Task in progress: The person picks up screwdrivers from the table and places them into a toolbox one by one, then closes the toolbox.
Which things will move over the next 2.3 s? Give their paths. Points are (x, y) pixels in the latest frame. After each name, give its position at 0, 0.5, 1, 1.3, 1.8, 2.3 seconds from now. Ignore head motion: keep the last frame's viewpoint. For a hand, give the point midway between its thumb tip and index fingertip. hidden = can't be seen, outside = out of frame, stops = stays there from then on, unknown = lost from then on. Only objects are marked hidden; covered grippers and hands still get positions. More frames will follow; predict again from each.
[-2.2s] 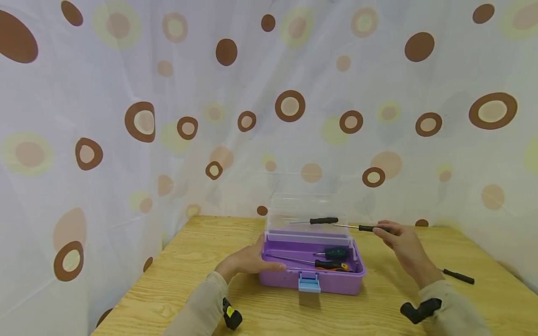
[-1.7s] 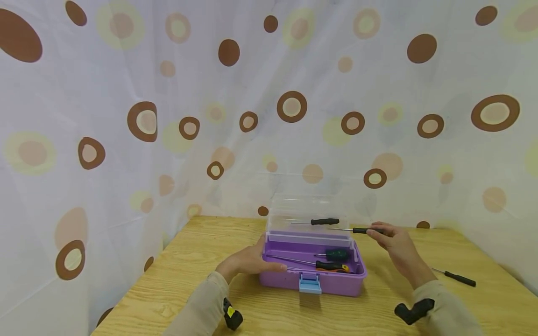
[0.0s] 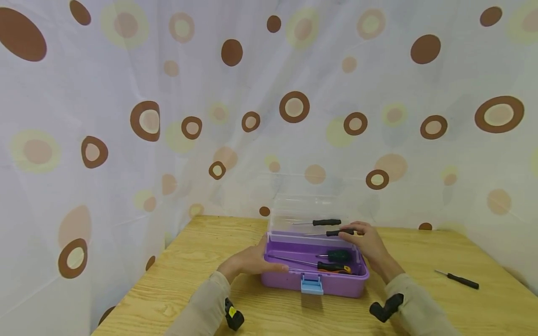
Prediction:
right hand: (343, 228) (342, 227) (346, 224) (350, 223) (357, 223) (375, 228)

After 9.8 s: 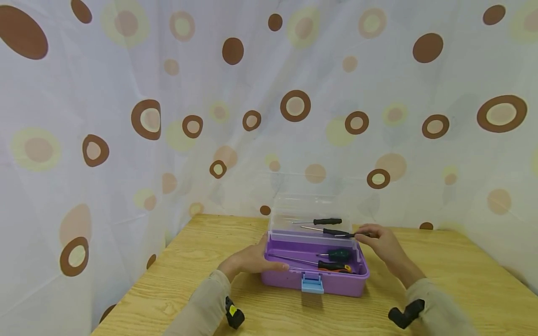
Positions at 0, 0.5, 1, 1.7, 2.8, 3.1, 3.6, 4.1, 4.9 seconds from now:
left hand: (285, 243) (286, 242) (286, 243) (283, 243) (277, 213) (280, 208) stops
right hand: (357, 231) (345, 233) (344, 232) (356, 223) (356, 218) (351, 217) (355, 212) stops

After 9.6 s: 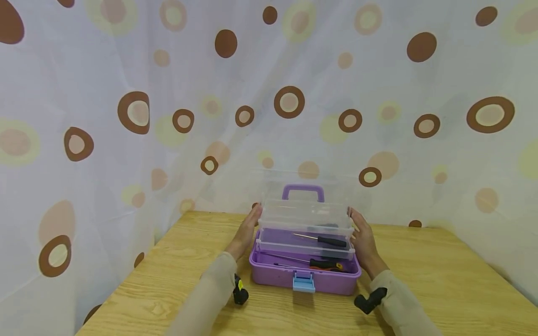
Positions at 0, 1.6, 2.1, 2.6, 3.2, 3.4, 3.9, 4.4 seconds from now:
right hand: (354, 209) (359, 212) (360, 214) (360, 217) (358, 229) (355, 231) (356, 238) (358, 239)

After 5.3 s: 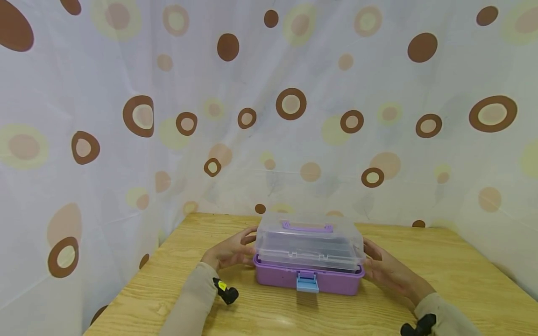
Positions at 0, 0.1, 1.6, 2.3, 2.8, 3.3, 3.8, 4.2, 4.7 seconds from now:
left hand: (268, 235) (269, 235) (267, 239) (267, 241) (266, 237) (275, 222) (297, 235) (302, 245) (304, 255)
right hand: (360, 243) (360, 244) (359, 248) (359, 249) (360, 248) (363, 242) (368, 259) (347, 293) (323, 290)

